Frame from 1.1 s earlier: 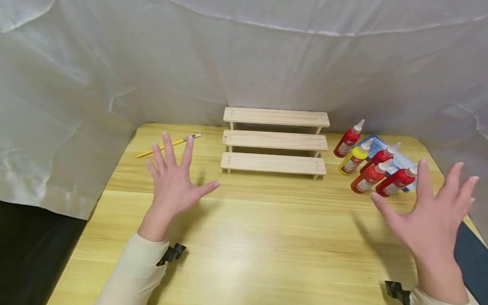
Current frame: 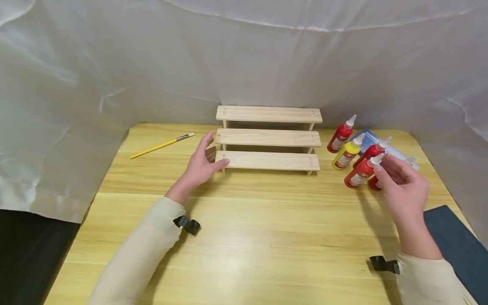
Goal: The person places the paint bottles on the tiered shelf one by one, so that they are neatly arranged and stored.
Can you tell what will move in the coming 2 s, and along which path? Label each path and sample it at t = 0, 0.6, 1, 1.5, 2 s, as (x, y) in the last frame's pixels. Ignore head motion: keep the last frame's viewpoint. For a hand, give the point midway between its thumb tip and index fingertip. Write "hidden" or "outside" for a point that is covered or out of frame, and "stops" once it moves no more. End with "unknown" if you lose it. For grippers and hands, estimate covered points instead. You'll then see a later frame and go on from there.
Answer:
right hand: (382, 160) (374, 161) (370, 163) (369, 165) (372, 162)

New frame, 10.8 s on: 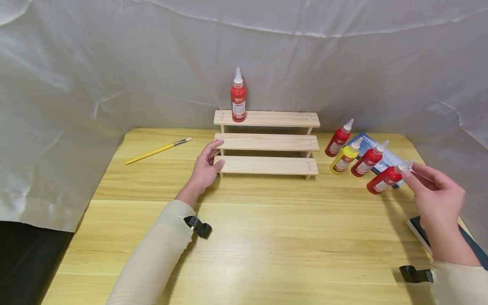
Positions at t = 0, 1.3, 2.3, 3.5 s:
red paint bottle: (386, 180) (381, 181) (379, 184) (347, 154)
right hand: (410, 168) (393, 170) (399, 170) (362, 140)

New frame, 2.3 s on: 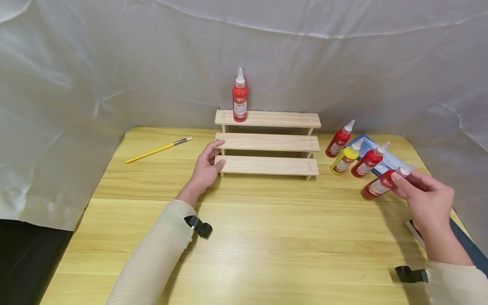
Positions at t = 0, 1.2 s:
red paint bottle: (380, 185) (350, 154)
right hand: (400, 171) (363, 141)

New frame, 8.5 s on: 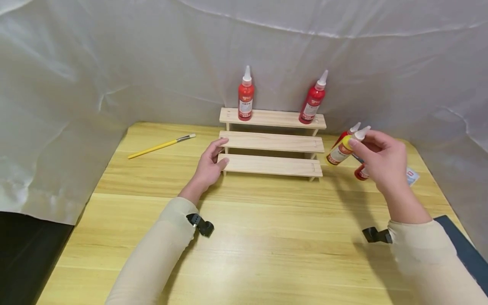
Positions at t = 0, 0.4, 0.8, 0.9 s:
yellow paint bottle: (342, 150) (323, 141) (308, 131) (304, 129)
right hand: (353, 138) (334, 128) (316, 117) (312, 115)

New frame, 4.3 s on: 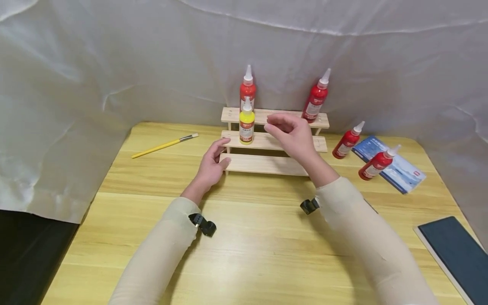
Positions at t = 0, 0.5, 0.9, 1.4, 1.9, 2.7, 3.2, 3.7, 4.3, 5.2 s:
red paint bottle: (376, 165) (376, 165) (376, 165) (376, 165) (376, 165) (376, 167) (376, 168) (374, 168) (371, 163) (352, 143)
right hand: (268, 123) (295, 138) (324, 149) (362, 155) (403, 156) (392, 152) (386, 156) (386, 154) (382, 150) (362, 127)

